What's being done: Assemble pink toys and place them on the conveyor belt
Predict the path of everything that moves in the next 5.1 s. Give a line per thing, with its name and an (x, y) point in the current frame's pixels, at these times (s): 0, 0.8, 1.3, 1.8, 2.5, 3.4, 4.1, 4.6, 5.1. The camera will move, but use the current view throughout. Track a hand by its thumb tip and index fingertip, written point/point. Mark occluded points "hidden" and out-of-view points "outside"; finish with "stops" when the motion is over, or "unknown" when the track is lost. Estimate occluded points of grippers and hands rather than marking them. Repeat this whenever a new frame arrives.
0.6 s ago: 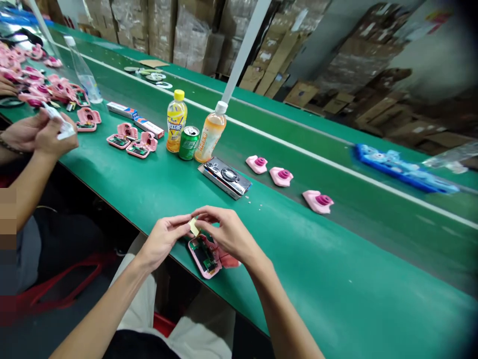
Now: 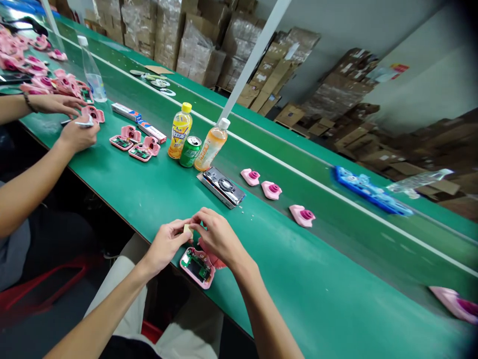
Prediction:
pink toy camera: (200, 264) (190, 261) (202, 255) (206, 258) (201, 259) (202, 257) (203, 256) (201, 259) (201, 244)
yellow adhesive backing paper: (187, 230) (188, 236) outside hidden hidden hidden hidden hidden hidden
left hand: (197, 230)/(200, 223) (193, 221)/(195, 219) (201, 234)/(199, 219) (208, 259)/(213, 243) (205, 267)/(212, 252) (191, 252)/(196, 256) (187, 268)/(197, 259) (186, 270)/(192, 264) (184, 248)/(183, 225)
right hand: (191, 224)/(192, 227) (194, 242)/(191, 241) outside outside/(306, 336) (209, 267)/(201, 256) (204, 275)/(194, 264) (197, 278)/(194, 266) (205, 229)/(220, 254) (215, 246)/(205, 231)

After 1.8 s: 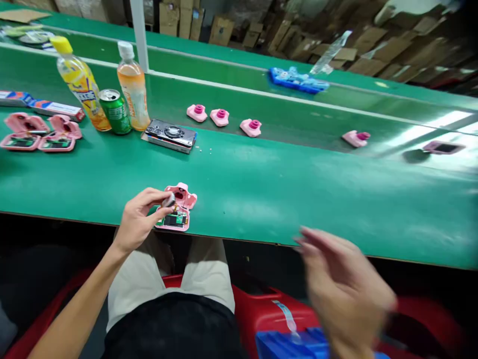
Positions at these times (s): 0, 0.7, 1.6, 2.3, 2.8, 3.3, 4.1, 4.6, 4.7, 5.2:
pink toy camera: (176, 209) (172, 213) (176, 210) (178, 209) (178, 212) (161, 200) (168, 203) (160, 190) (159, 186) (154, 179)
left hand: (173, 209)/(172, 193) (172, 217)/(174, 201) (161, 212)/(168, 213) (164, 227)/(169, 215) (165, 230)/(168, 221) (143, 214)/(137, 194) (151, 201)/(154, 184) (151, 201)/(142, 175) (150, 196)/(138, 171) (140, 182)/(134, 166)
right hand: (269, 236)/(264, 217) (175, 215)/(167, 210) (180, 224)/(168, 220) (178, 229)/(169, 222) (167, 185)/(191, 199) (160, 193)/(153, 186) (151, 193)/(152, 189) (145, 170)/(174, 181) (144, 168)/(174, 180) (129, 168)/(166, 168)

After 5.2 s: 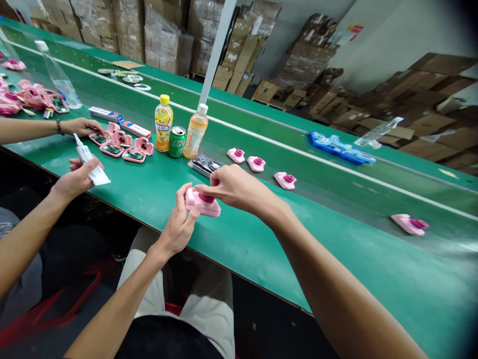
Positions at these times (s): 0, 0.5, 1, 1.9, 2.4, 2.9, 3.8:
pink toy camera: (202, 200) (207, 206) (201, 200) (202, 204) (207, 209) (209, 215) (213, 224)
left hand: (199, 200)/(192, 186) (199, 206)/(197, 194) (189, 200)/(193, 195) (192, 201)/(191, 199) (197, 205)/(197, 205) (204, 211)/(203, 212) (205, 211)/(207, 217)
right hand: (192, 188)/(217, 196) (200, 201)/(202, 201) (204, 212)/(202, 202) (204, 213)/(202, 210) (215, 214)/(213, 207) (218, 222)/(214, 220) (219, 230)/(217, 219)

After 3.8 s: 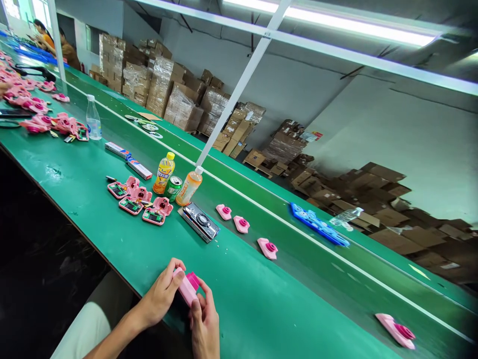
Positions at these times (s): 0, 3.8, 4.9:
pink toy camera: (187, 286) (210, 204) (210, 204)
pink toy camera: (157, 211) (160, 262) (174, 256)
yellow adhesive backing paper: hidden (153, 252) outside
left hand: (182, 268)/(184, 275) (161, 255)/(162, 251) (153, 238)/(158, 230)
right hand: (193, 295)/(193, 279) (160, 253)/(157, 250) (158, 263)/(149, 259)

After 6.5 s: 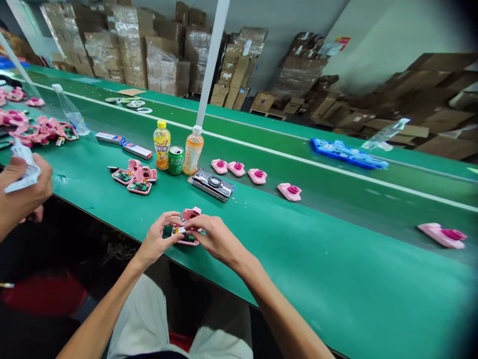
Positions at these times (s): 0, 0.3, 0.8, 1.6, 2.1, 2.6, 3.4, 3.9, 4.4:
pink toy camera: (188, 227) (192, 228) (194, 227) (196, 231) (196, 227) (198, 225) (201, 213) (198, 215) (195, 212)
left hand: (185, 235)/(181, 215) (182, 226)/(186, 222) (180, 232)/(184, 225) (184, 228)/(184, 223) (186, 235)/(188, 225) (184, 242)/(189, 233) (165, 218)/(168, 213) (159, 214)/(170, 213) (161, 218)/(163, 204)
right hand: (188, 231)/(183, 233) (193, 230)/(186, 227) (200, 242)/(190, 236) (202, 232)/(188, 229) (200, 239)/(190, 232) (165, 204)/(184, 204) (169, 200)/(186, 205) (169, 220)/(169, 214) (163, 206)/(182, 210)

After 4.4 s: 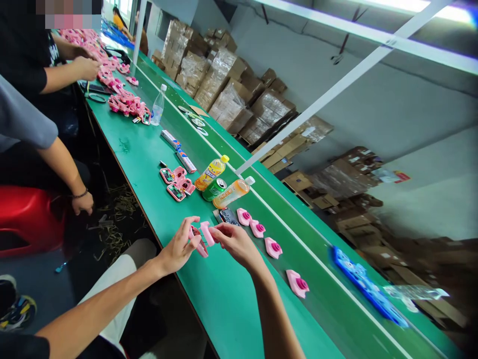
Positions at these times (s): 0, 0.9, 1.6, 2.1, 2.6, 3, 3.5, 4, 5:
pink toy camera: (202, 238) (200, 249) (206, 251) (207, 247) (210, 258) (210, 252) (216, 257) (216, 263) (221, 272)
left hand: (200, 233)/(200, 221) (196, 232)/(203, 237) (200, 232)/(206, 241) (200, 231)/(208, 235) (206, 246)/(206, 232) (206, 241)/(207, 234) (207, 245)/(204, 239) (210, 249)/(208, 246) (216, 258)/(210, 252)
right hand: (207, 225)/(210, 236) (207, 240)/(198, 234) (220, 245)/(208, 237) (218, 240)/(207, 229) (218, 255)/(213, 241) (219, 242)/(212, 231) (224, 268)/(225, 265) (217, 269)/(216, 270) (231, 284)/(229, 275)

